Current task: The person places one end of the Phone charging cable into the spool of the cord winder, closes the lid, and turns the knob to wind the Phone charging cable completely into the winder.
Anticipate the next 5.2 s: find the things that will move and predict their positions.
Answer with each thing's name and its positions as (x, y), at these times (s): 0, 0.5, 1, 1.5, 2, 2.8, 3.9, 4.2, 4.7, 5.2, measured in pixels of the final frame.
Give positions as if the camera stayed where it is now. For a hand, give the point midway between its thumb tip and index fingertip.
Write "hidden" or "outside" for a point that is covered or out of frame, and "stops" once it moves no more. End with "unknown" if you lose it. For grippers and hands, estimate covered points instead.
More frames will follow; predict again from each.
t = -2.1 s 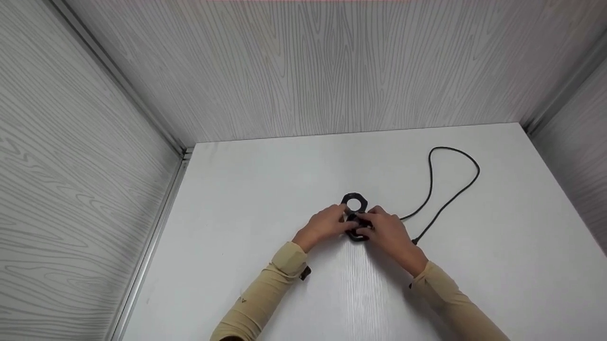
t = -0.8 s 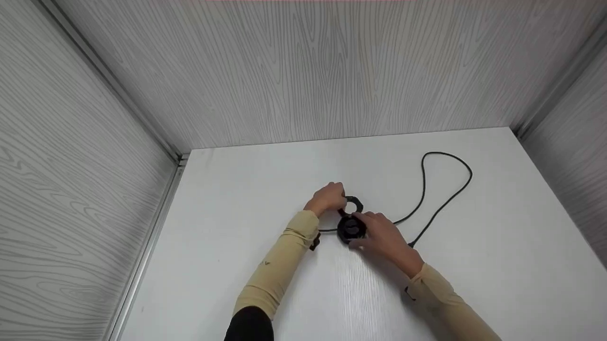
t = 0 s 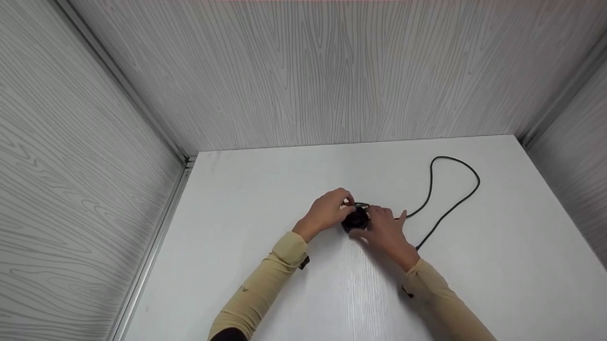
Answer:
black hexagonal cord winder: (356, 220) (358, 220) (356, 220) (355, 221) (353, 220) (349, 219) (344, 222) (339, 223) (356, 215) (361, 212)
black phone charging cable: (432, 171) (432, 171) (432, 171) (432, 171) (432, 171) (431, 171) (428, 172) (420, 171) (397, 174) (406, 183)
left hand: (350, 201) (351, 218) (352, 214) (351, 213) (336, 210) (336, 214) (327, 223) (318, 226) (279, 230) (275, 226)
right hand: (354, 216) (361, 216) (360, 214) (361, 215) (359, 211) (338, 218) (337, 221) (331, 224) (346, 217) (352, 212)

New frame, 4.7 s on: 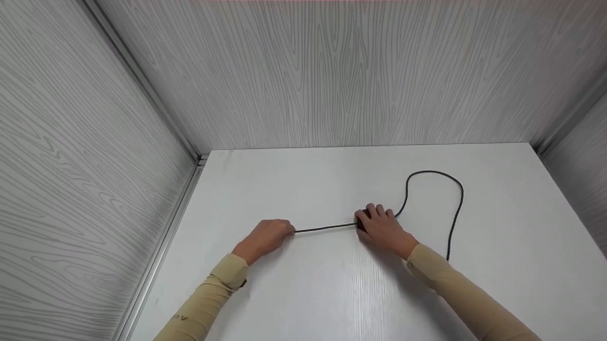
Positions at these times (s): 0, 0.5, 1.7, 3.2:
black phone charging cable: (409, 178) (417, 187) (412, 183) (401, 177)
left hand: (288, 230) (283, 226) (345, 213) (343, 213)
right hand: (354, 219) (361, 215) (352, 207) (460, 224)

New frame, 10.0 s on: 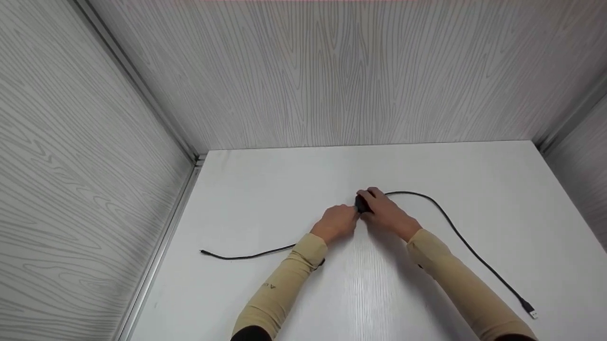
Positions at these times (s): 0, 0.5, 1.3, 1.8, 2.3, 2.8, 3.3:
black phone charging cable: (390, 193) (389, 192) (392, 192) (393, 192) (394, 193) (394, 194) (361, 215)

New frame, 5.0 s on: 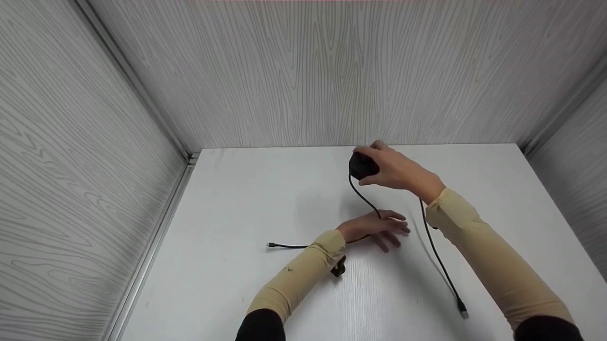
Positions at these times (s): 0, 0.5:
left hand: (401, 219) (412, 206)

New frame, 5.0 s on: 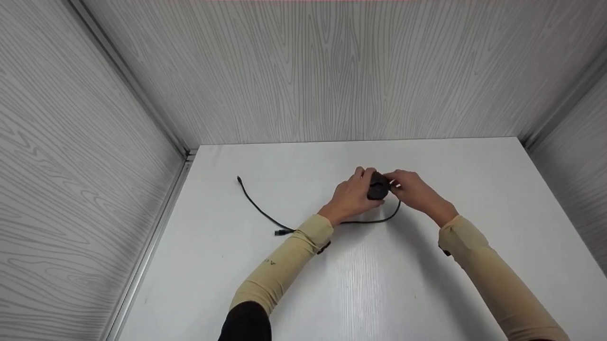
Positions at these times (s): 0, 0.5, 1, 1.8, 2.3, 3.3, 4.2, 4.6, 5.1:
black hexagonal cord winder: (377, 186) (375, 190) (373, 191) (368, 194) (365, 195) (358, 182) (361, 182) (367, 180) (373, 173)
black phone charging cable: (398, 205) (400, 206) (399, 207) (385, 192) (381, 192) (375, 180) (394, 219) (352, 183) (356, 179)
left hand: (375, 182) (372, 187) (369, 187) (366, 191) (363, 191) (357, 179) (363, 178) (355, 181) (353, 211)
right hand: (380, 179) (382, 186) (383, 187) (383, 189) (383, 190) (371, 178) (352, 178) (359, 176) (363, 169)

